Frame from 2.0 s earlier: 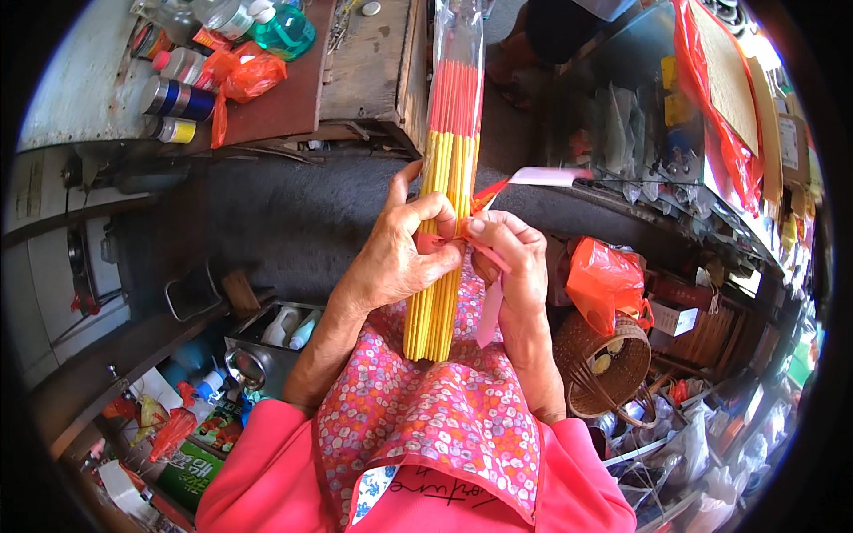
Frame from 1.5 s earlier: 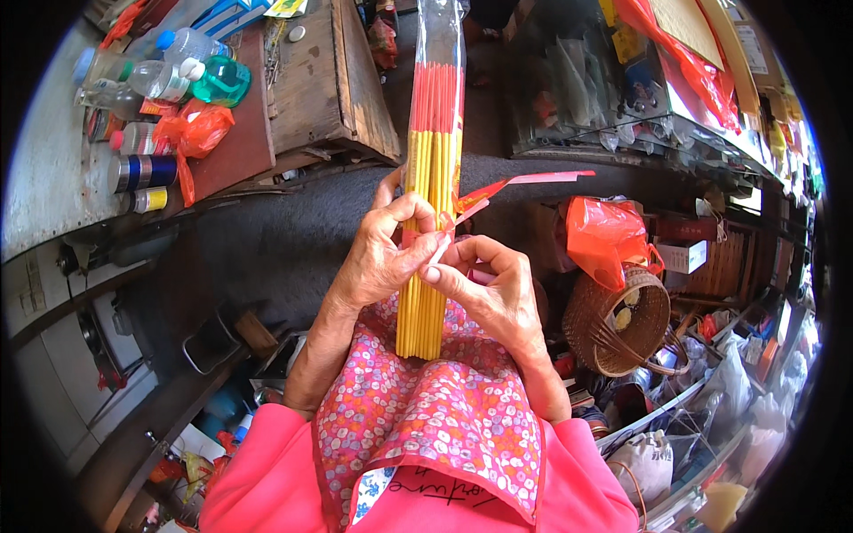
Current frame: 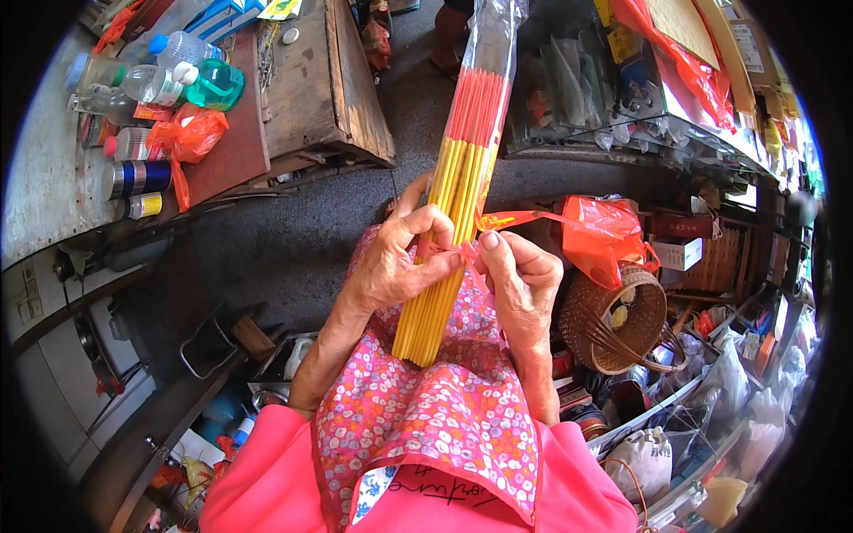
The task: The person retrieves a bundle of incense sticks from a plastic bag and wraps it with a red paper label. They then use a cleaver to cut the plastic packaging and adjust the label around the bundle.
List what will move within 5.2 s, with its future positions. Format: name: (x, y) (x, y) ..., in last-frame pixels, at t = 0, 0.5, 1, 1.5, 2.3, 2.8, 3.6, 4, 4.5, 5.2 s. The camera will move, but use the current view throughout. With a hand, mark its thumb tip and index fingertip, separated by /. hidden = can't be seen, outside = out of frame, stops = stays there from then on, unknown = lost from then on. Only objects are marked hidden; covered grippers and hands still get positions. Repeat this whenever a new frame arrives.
bundle of yellow and red incense sticks in a clear sleeve: (460, 187) (419, 190) (287, 270) (307, 340) (347, 298) (288, 315) (273, 280) (274, 281) (277, 291) (280, 296)
cleaver with a wooden handle: hidden hidden hidden hidden hidden (312, 220) (314, 264) (319, 259) (324, 270) (316, 280)
pink plastic tie ribbon: (467, 251) (430, 268) (332, 335) (345, 352) (372, 297) (299, 300) hidden hidden hidden hidden
left hand: (457, 260)/(442, 248) (434, 276)/(418, 267) (330, 339)/(321, 336) (347, 363)/(341, 365) (373, 307)/(375, 309) (307, 311)/(302, 312) (301, 281)/(296, 282) (306, 286)/(299, 285) (303, 293)/(299, 292) (307, 294)/(304, 297)
right hand: (488, 234)/(475, 265) (431, 254)/(463, 277) (321, 111)/(326, 152) (345, 212)/(347, 206) (359, 168)/(359, 158) (361, 232)/(374, 210) (405, 294)/(400, 276) (406, 290)/(406, 275) (409, 299)/(423, 279) (401, 309)/(408, 290)

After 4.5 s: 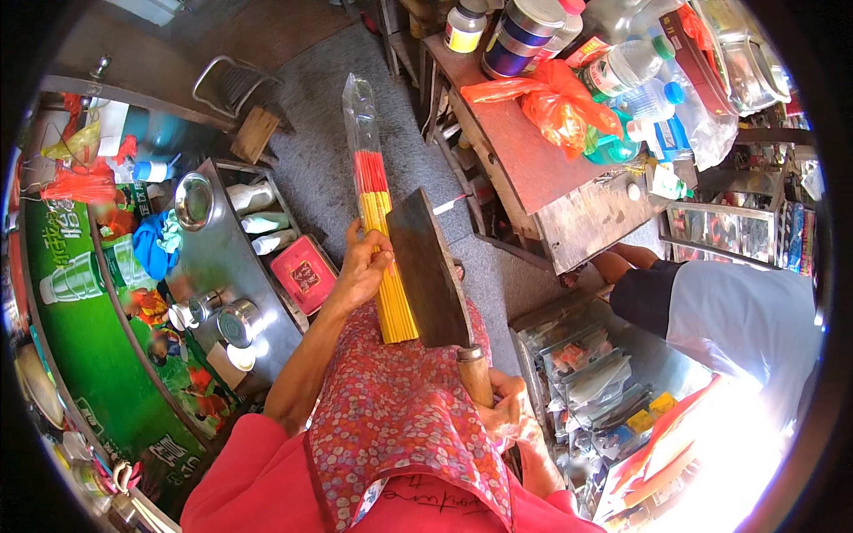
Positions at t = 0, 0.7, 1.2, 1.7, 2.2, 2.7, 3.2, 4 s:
bundle of yellow and red incense sticks in a clear sleeve: (377, 220) (370, 223) (338, 249) (324, 273) (350, 260) (347, 217) (394, 205) (562, 348)
cleaver with a wooden handle: (436, 289) (428, 290) (473, 263) hidden hidden hidden hidden hidden
pink plastic tie ribbon: hidden hidden (345, 268) (327, 281) (355, 272) (364, 234) (408, 253) (543, 378)
pale pink paper strip: hidden hidden (506, 405) (484, 363) (462, 324) (443, 288) (481, 335) (548, 417)
left hand: (387, 255)/(386, 250) (386, 258)/(382, 254) (330, 270)/(322, 245) (302, 278)/(325, 255) (330, 259)/(356, 250) (346, 216)/(355, 209) (401, 226)/(399, 206) (560, 370)/(567, 334)
right hand: (462, 398)/(473, 393) (456, 401)/(462, 387) (484, 347)/(497, 339) (479, 231)/(485, 226) (490, 221)/(493, 215) (414, 238)/(423, 233) (403, 316)/(417, 280) (599, 372)/(581, 372)

